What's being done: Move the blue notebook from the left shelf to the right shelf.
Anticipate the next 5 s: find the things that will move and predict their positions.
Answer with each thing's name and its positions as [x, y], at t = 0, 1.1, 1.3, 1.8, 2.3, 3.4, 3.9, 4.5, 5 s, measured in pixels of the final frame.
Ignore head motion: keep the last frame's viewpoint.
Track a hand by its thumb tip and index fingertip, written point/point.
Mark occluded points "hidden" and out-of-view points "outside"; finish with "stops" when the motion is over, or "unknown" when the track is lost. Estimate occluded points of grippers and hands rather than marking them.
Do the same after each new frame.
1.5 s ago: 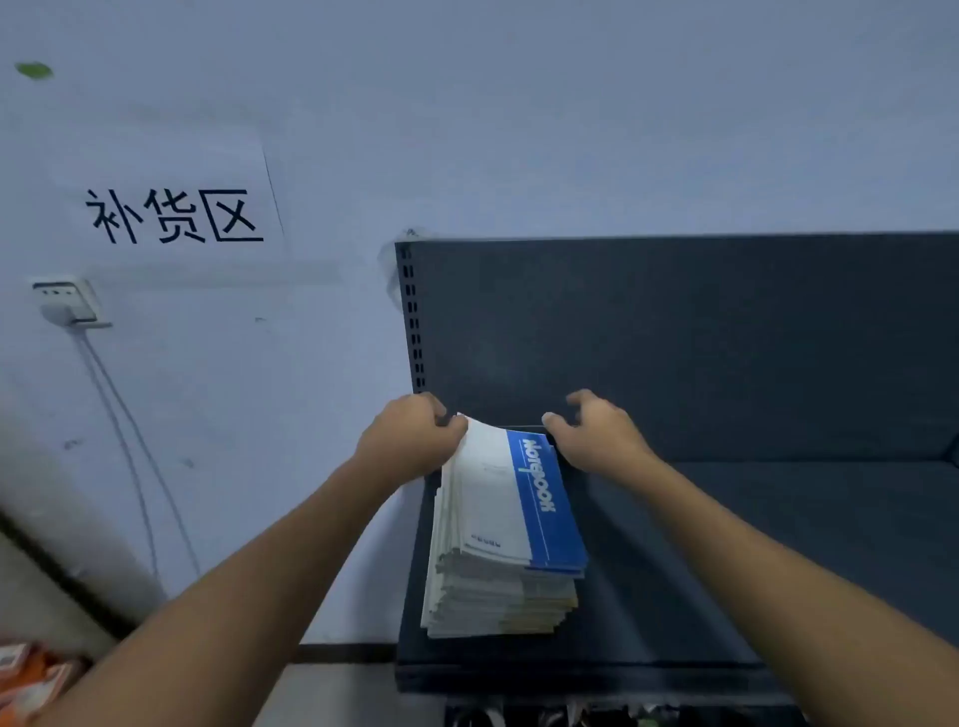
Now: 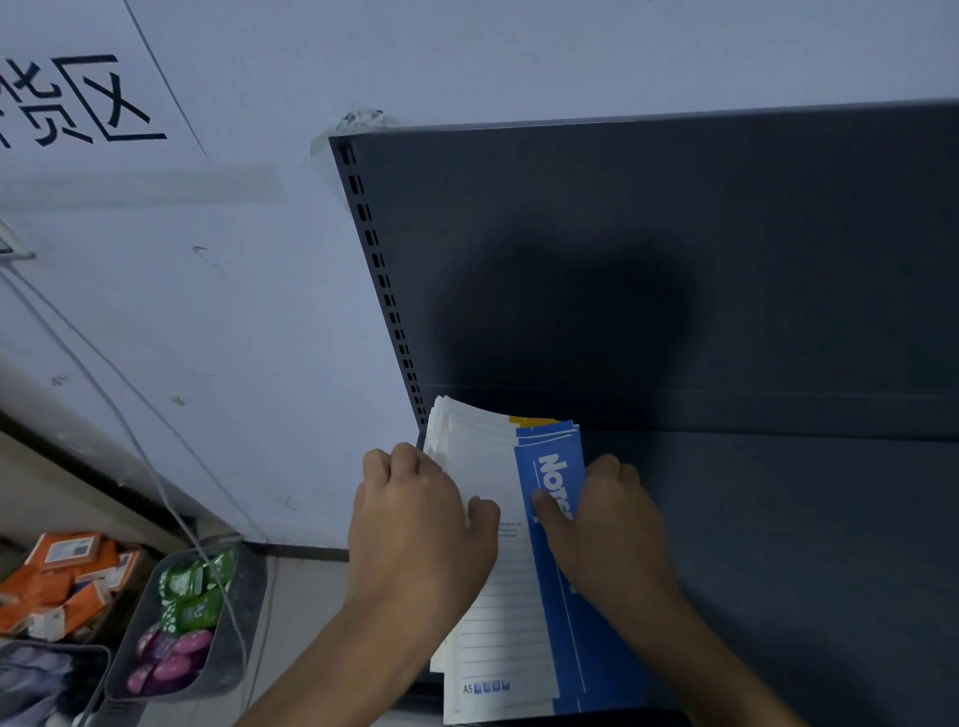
blue and white notebook bundle: [524, 570] [661, 570] [772, 612] outside outside outside outside outside outside
left hand: [480, 472]/[446, 468] [594, 456]/[581, 460] [708, 500]/[671, 486] outside outside outside outside outside outside
right hand: [537, 485]/[579, 481] [664, 485]/[655, 502] [776, 523]/[766, 549] outside outside outside outside outside outside

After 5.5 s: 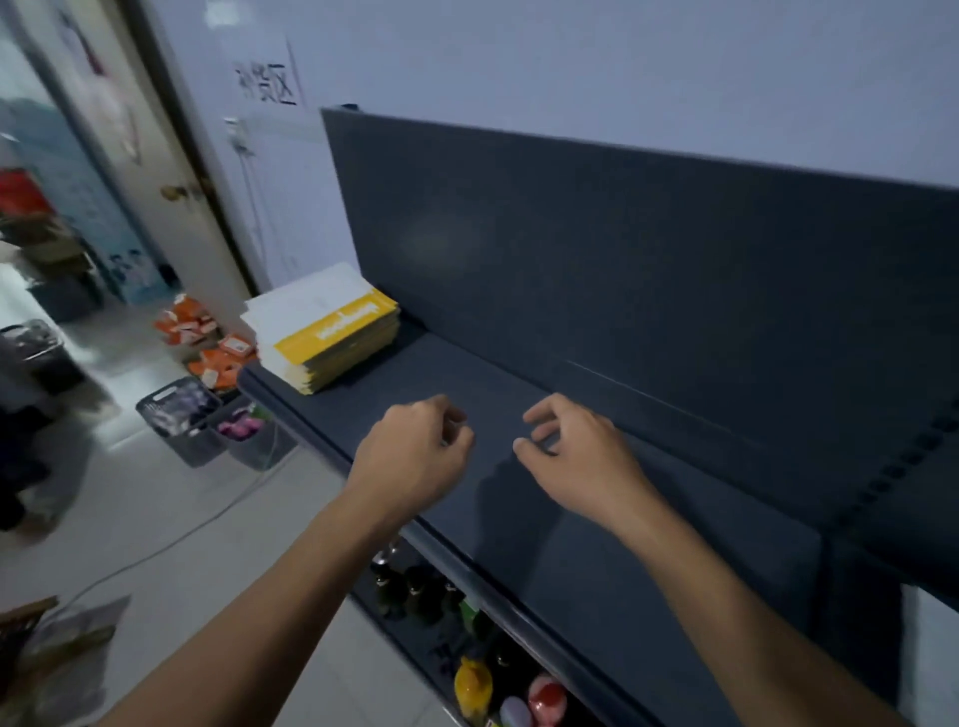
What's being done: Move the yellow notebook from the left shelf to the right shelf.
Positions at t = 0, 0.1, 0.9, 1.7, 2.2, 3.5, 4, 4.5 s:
yellow and white notebook bundle: [319, 312] [319, 312] [319, 312] [323, 322] [310, 328] [313, 300] [361, 325] [548, 583]
left hand: [468, 421]/[466, 419] [397, 405]/[402, 406] [304, 295]/[314, 302] [315, 273]/[314, 272] [311, 278]/[302, 276] [326, 259]/[334, 269] [386, 291]/[390, 312] [601, 518]/[611, 528]
right hand: [518, 437]/[525, 422] [450, 419]/[461, 406] [357, 310]/[369, 305] [338, 302]/[363, 324] [322, 305]/[360, 321] [325, 269]/[331, 283] [388, 314]/[401, 327] [616, 606]/[599, 596]

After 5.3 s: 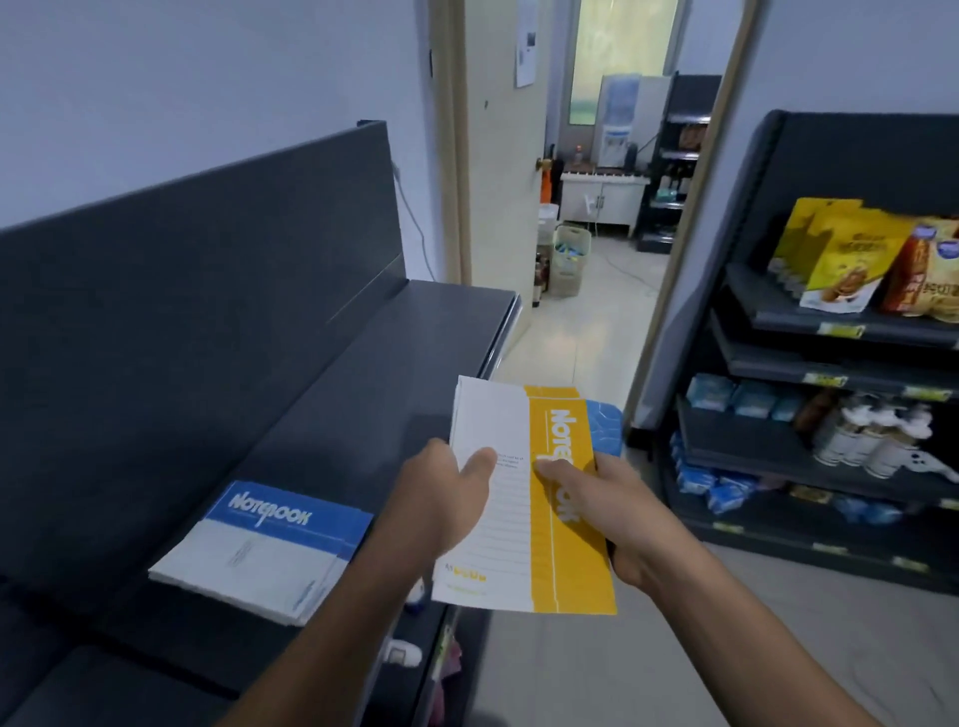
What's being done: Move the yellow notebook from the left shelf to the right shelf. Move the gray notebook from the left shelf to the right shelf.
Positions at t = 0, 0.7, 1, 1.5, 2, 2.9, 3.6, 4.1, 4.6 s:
yellow and white notebook bundle: [524, 498] [579, 327] [525, 305] [444, 295] [431, 317] [428, 321] hidden hidden hidden
left hand: [487, 441]/[463, 470] [527, 321]/[521, 339] [481, 308]/[468, 322] [409, 315]/[413, 333] [395, 341]/[396, 356] [361, 375]/[345, 392] outside unknown
right hand: [537, 464]/[534, 467] [589, 336]/[589, 328] [530, 311]/[526, 302] [442, 305]/[450, 302] [424, 329]/[433, 316] [363, 348]/[344, 345] outside unknown

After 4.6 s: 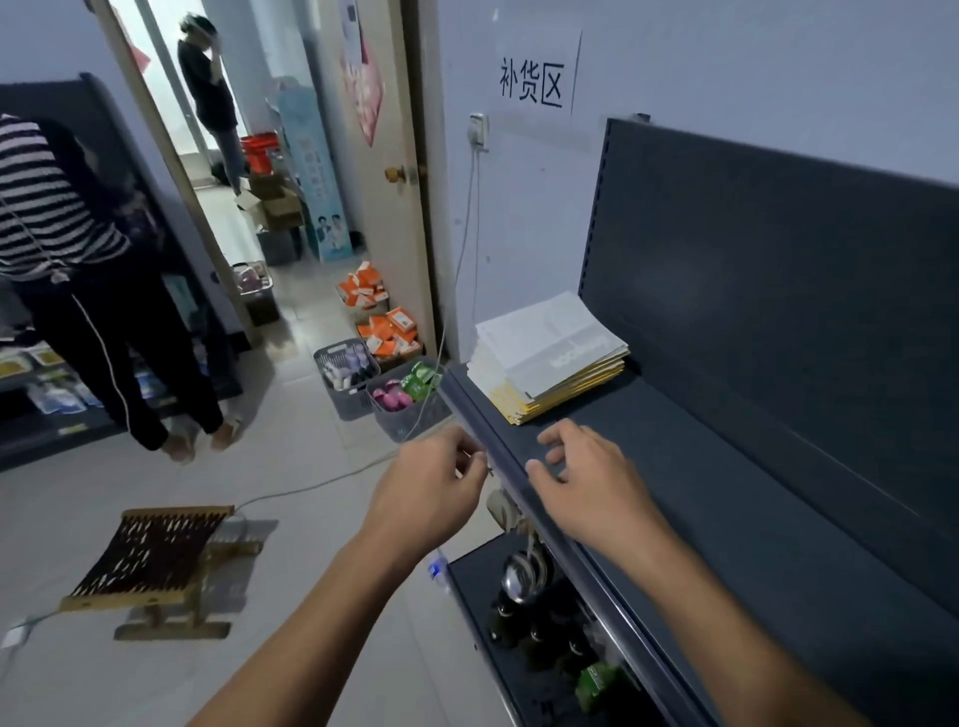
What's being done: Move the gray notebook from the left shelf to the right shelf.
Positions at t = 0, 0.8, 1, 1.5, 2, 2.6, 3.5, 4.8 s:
gray and white notebook bundle: [548, 343] [548, 343] [547, 343] [540, 347] [533, 352] [530, 357] [529, 355] [561, 361]
left hand: [481, 447]/[483, 454] [511, 293]/[515, 289] [535, 303]/[535, 293] [542, 299]/[545, 300] [542, 301]/[535, 302] [546, 310]/[523, 311] [548, 317]/[528, 303] [577, 309]/[573, 328]
right hand: [529, 455]/[536, 438] [577, 351]/[594, 355] [581, 351]/[602, 364] [562, 335]/[586, 364] [548, 335]/[584, 364] [544, 337]/[576, 364] [543, 336]/[580, 366] [575, 334]/[589, 343]

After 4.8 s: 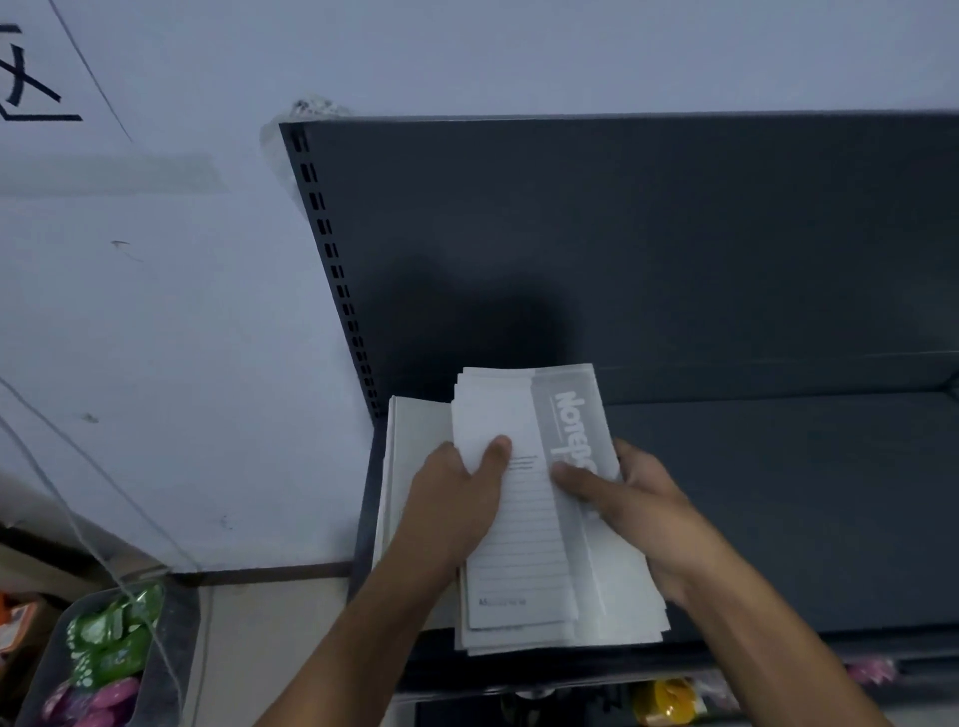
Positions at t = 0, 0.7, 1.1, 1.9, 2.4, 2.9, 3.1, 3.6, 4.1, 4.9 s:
gray and white notebook bundle: [542, 507] outside outside outside outside outside outside outside outside outside
left hand: [498, 430]/[489, 449] outside/[945, 526] outside outside outside outside outside outside outside outside
right hand: [551, 467]/[553, 456] outside outside outside outside outside outside outside outside outside

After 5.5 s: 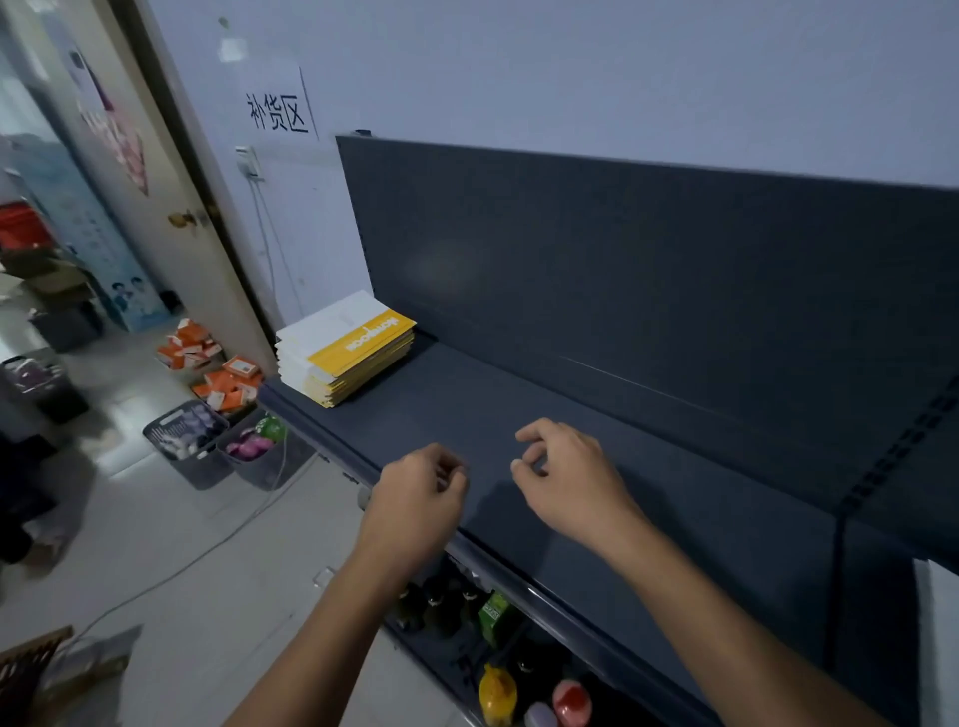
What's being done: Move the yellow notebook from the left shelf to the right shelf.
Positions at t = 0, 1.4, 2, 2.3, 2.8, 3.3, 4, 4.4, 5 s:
yellow and white notebook bundle: [345, 336] [345, 336] [337, 345] [334, 356] [340, 362] [370, 352] [503, 501] outside outside
left hand: [463, 462]/[465, 470] [318, 302]/[329, 292] [322, 301]/[320, 303] [326, 305]/[311, 308] [328, 311]/[327, 310] [352, 303]/[365, 309] [497, 424]/[505, 438] [717, 623]/[775, 611] outside
right hand: [519, 455]/[517, 433] [357, 330]/[372, 327] [355, 330]/[354, 340] [352, 334]/[357, 347] [355, 335]/[370, 349] [380, 322]/[377, 343] [502, 479]/[510, 497] outside outside

